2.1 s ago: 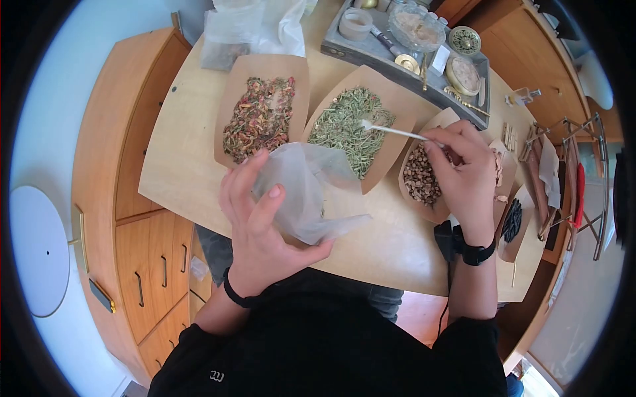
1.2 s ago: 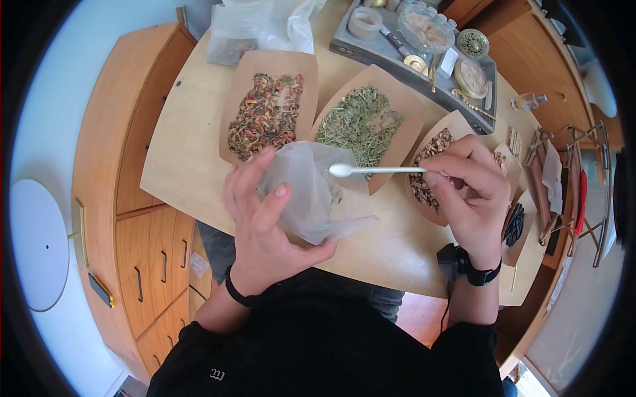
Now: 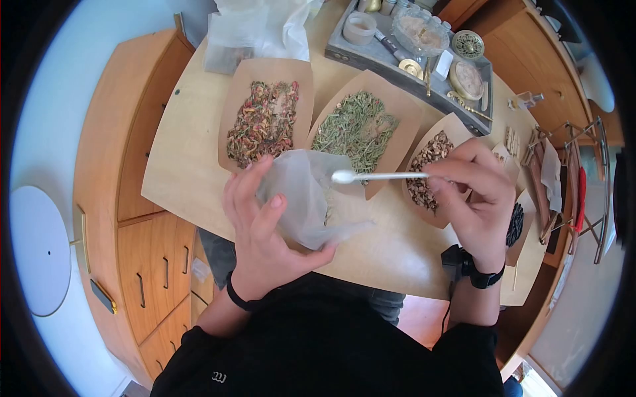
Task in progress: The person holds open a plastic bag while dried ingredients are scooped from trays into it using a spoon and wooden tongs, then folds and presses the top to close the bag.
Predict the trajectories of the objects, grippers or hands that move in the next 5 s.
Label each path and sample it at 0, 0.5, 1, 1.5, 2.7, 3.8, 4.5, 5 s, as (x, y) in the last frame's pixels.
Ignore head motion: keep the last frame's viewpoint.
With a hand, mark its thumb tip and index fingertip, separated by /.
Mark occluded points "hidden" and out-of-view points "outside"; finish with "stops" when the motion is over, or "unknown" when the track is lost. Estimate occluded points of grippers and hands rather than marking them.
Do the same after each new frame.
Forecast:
white long-handled spoon: (388, 176) (385, 152) (386, 178) (385, 154) (388, 151) (389, 147) (397, 147) (404, 153)
right hand: (433, 179)/(428, 166) (412, 161)/(407, 150) (429, 175)/(425, 160) (411, 164)/(407, 152) (413, 161)/(409, 150) (416, 160)/(412, 149) (431, 157)/(427, 145) (429, 167)/(425, 152)

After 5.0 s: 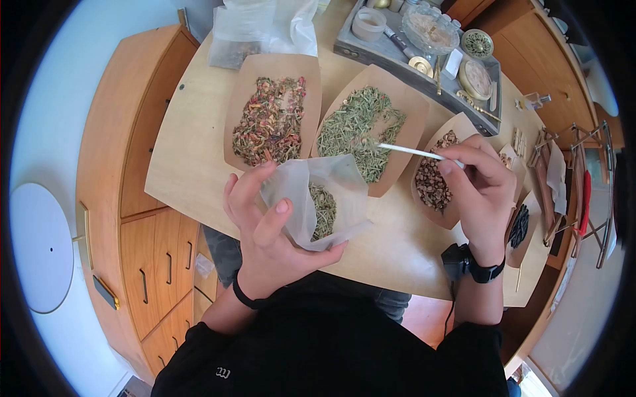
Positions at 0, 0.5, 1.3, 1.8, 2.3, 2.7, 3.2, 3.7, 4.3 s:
white long-handled spoon: (413, 152) (411, 137) (417, 134) stops
translucent bag of green herbs: (316, 201) (317, 208) (328, 235) (274, 217) (184, 107) (221, 62) (224, 61) (217, 65) (217, 65)
left hand: (333, 235)/(290, 197) (343, 248)/(283, 209) (286, 276)/(260, 228) (203, 234)/(208, 215) (134, 116)/(150, 97) (182, 54)/(195, 52) (204, 64)/(184, 47) (387, 353)/(426, 306) outside/(499, 294)
right hand: (439, 167)/(435, 152) (441, 157)/(442, 138) (360, 282)/(361, 274) (308, 257)/(311, 247) (303, 181)/(307, 180) (316, 178)/(317, 176) (423, 272)/(433, 276) (506, 332)/(510, 305) outside/(515, 286)

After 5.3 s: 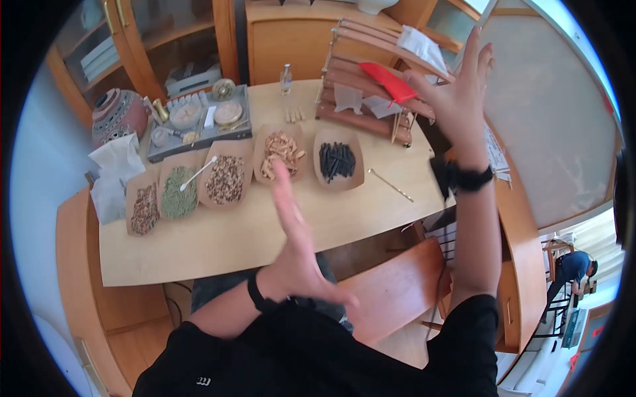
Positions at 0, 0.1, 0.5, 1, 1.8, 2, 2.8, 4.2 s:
white long-handled spoon: (199, 173) (199, 173) (199, 173) (199, 173) (199, 173) (199, 173) (208, 172) (251, 167)
translucent bag for brown pieces: (422, 48) (422, 48) (429, 52) (188, 242) (164, 245) (164, 247) (187, 234) (195, 216)
left hand: (360, 306)/(277, 186) (338, 280)/(228, 177) (175, 247)/(109, 217) (229, 274)/(143, 217) (195, 244)/(129, 239) (195, 246)/(130, 240) (219, 256)/(166, 218) (230, 245)/(171, 204)
right hand: (405, 75)/(472, 28) (407, 72)/(452, 25) (442, 80)/(444, 67) (225, 254)/(217, 216) (186, 264)/(175, 255) (186, 278)/(178, 271) (219, 162)/(220, 158) (263, 158)/(259, 163)

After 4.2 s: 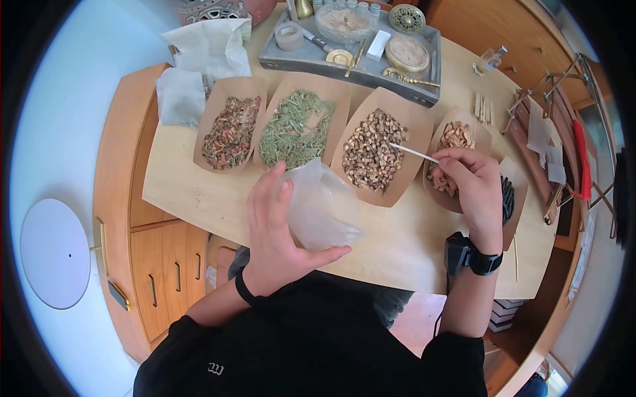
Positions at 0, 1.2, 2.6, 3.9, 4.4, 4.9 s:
white long-handled spoon: (415, 153) (413, 160) (412, 159) (382, 201) (410, 156) (414, 158)
right hand: (444, 160)/(432, 158) (441, 164)/(432, 160) (441, 163)/(430, 157) (432, 187)/(421, 182) (443, 162)/(434, 157) (448, 165)/(437, 160)

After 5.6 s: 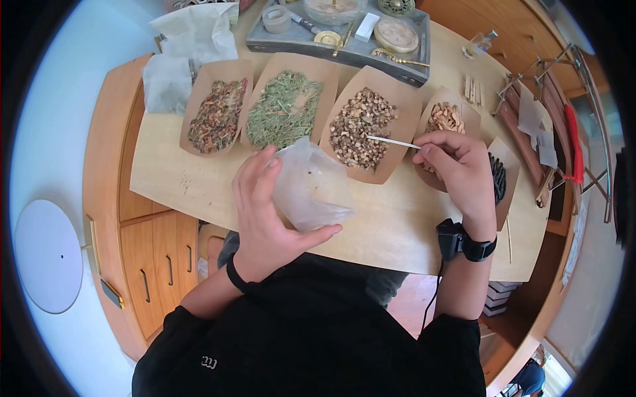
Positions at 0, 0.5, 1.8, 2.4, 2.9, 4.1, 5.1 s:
white long-handled spoon: (396, 142) (391, 149) (374, 174) (392, 147) (417, 144) (390, 148) (386, 153)
right hand: (426, 148)/(416, 144) (434, 150)/(421, 147) (425, 161)/(414, 155) (427, 144)/(417, 142) (446, 143)/(436, 136) (426, 148)/(417, 144) (418, 154)/(409, 151)

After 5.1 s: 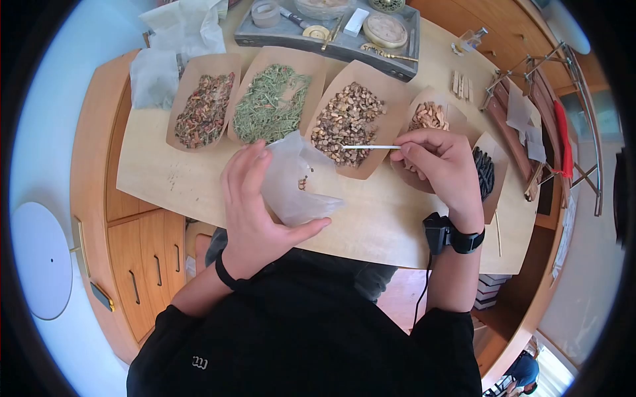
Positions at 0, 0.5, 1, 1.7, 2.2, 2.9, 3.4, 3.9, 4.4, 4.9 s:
white long-handled spoon: (374, 147) (368, 159) (375, 139) (395, 137) (379, 134) (373, 143) (368, 159) (373, 141) (365, 158) (369, 143)
right hand: (407, 147)/(397, 144) (414, 151)/(401, 147) (407, 142)/(397, 137) (430, 138)/(421, 132) (410, 137)/(399, 133) (405, 144)/(394, 141) (414, 152)/(402, 144) (403, 144)/(393, 140) (413, 147)/(400, 141) (400, 146)/(389, 142)

